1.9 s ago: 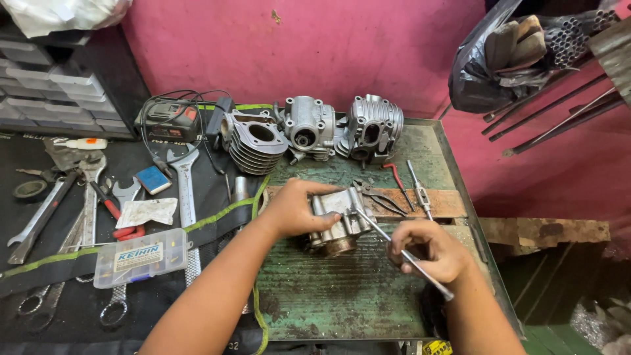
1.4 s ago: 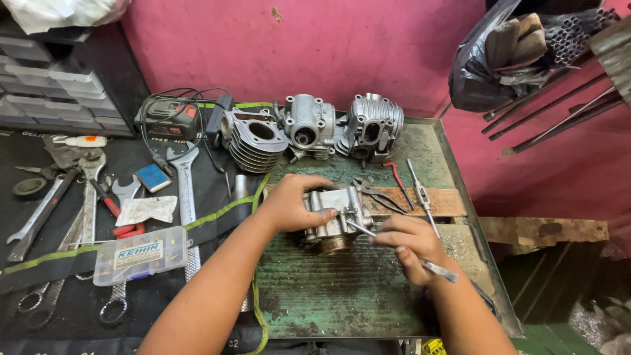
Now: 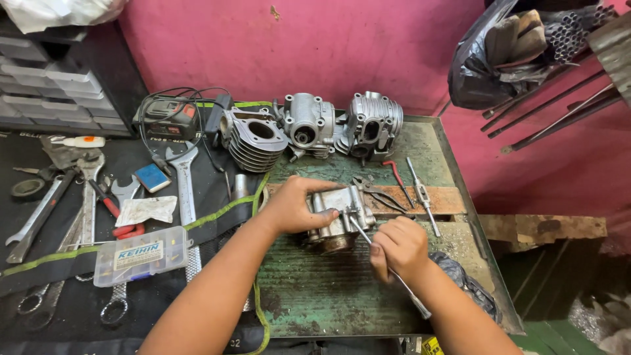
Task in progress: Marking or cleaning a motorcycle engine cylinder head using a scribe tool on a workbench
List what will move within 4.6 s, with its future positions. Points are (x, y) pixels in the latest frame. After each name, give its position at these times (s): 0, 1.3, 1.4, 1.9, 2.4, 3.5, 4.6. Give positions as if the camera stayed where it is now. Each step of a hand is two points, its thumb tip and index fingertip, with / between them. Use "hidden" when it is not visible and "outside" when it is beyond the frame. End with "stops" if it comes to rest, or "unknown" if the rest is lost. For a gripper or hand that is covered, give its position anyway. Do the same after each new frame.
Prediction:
long steel scribe tool with flat end: (390, 267) (381, 271) (394, 269) (395, 271) (409, 256) (422, 211) (412, 216)
left hand: (336, 218)/(340, 188) (337, 219)/(342, 189) (337, 219)/(343, 189) (336, 217)/(341, 187) (337, 217)/(340, 188) (355, 255)/(355, 191) (349, 242)/(352, 188)
right hand: (372, 250)/(380, 251) (366, 242)/(373, 244) (376, 240)/(382, 243) (367, 244)/(372, 237) (375, 241)/(374, 235) (417, 203)/(409, 202) (402, 209)/(391, 217)

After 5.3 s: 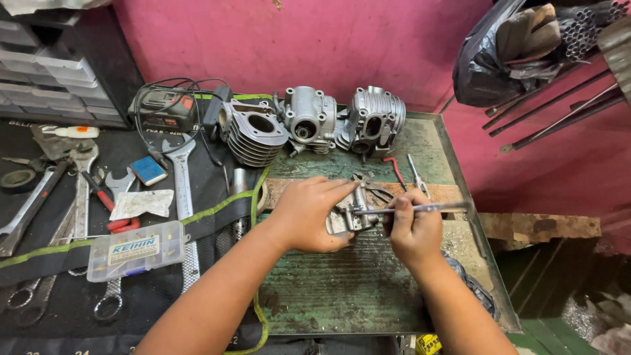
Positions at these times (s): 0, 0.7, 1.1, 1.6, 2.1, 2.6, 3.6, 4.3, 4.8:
long steel scribe tool with flat end: (411, 208) (395, 198) (428, 201) (412, 200) (408, 206) (409, 212) (397, 197) (406, 199) (400, 192)
right hand: (401, 197)/(392, 211) (396, 183)/(381, 199) (433, 188)/(416, 200) (399, 197)/(393, 208) (396, 200)/(387, 210) (396, 205)/(386, 210) (386, 190)/(376, 206) (401, 188)/(385, 201) (387, 187)/(376, 201)

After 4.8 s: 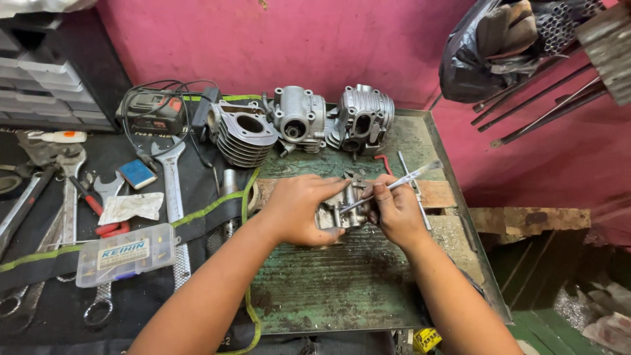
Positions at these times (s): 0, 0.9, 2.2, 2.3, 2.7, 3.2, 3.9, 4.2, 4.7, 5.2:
long steel scribe tool with flat end: (389, 187) (376, 186) (396, 193) (397, 194) (388, 185) (393, 193) (399, 185) (391, 185) (398, 185) (397, 185)
right hand: (376, 183)/(366, 197) (365, 179)/(360, 198) (380, 190)/(367, 200) (375, 194)/(364, 202) (363, 187)/(356, 202) (365, 193)/(358, 204) (374, 184)/(363, 200) (363, 187)/(360, 205) (375, 183)/(365, 203) (371, 186)/(363, 205)

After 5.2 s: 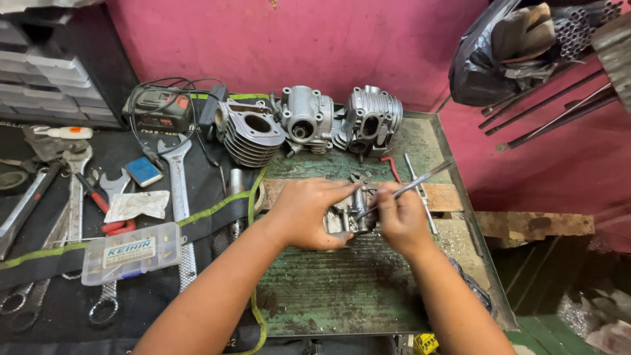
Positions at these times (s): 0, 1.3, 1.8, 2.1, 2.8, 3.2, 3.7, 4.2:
long steel scribe tool with flat end: (405, 188) (405, 195) (405, 193) (396, 191) (393, 187) (396, 186) (426, 199) (397, 205)
right hand: (379, 189)/(370, 208) (379, 193)/(367, 207) (379, 192)/(367, 204) (367, 195)/(361, 208) (364, 197)/(360, 211) (364, 192)/(358, 205) (392, 201)/(381, 216) (404, 206)/(394, 211)

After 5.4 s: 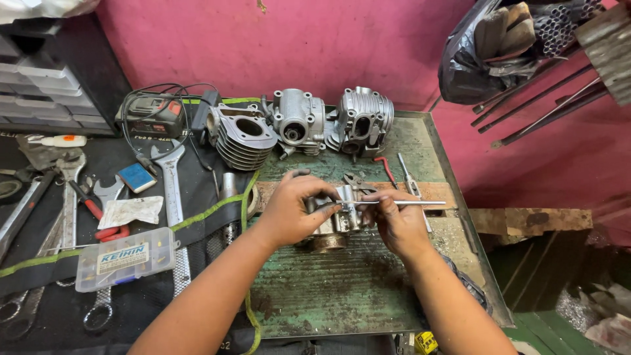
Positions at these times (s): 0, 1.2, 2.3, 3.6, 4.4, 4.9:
long steel scribe tool with flat end: (389, 202) (390, 202) (400, 236) (408, 224) (402, 223) (407, 226)
right hand: (383, 197)/(365, 198) (380, 195)/(364, 201) (361, 231)/(363, 234) (373, 225)/(375, 237) (366, 225)/(372, 237) (369, 221)/(366, 221)

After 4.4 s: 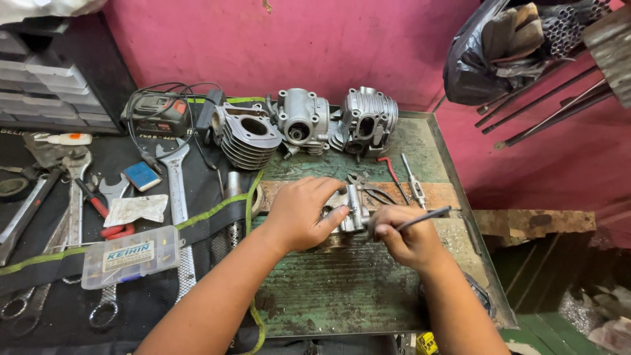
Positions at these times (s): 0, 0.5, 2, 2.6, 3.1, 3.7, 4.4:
long steel scribe tool with flat end: (408, 224) (413, 227) (403, 248) (414, 232) (408, 224) (413, 229) (408, 215)
left hand: (346, 209)/(345, 190) (347, 211)/(345, 192) (347, 243)/(348, 191) stops
right hand: (372, 226)/(377, 238) (375, 222)/(371, 221) (363, 230)/(360, 225) (372, 218)/(367, 220) (368, 210)/(364, 216) (373, 209)/(366, 214) (373, 199)/(368, 206)

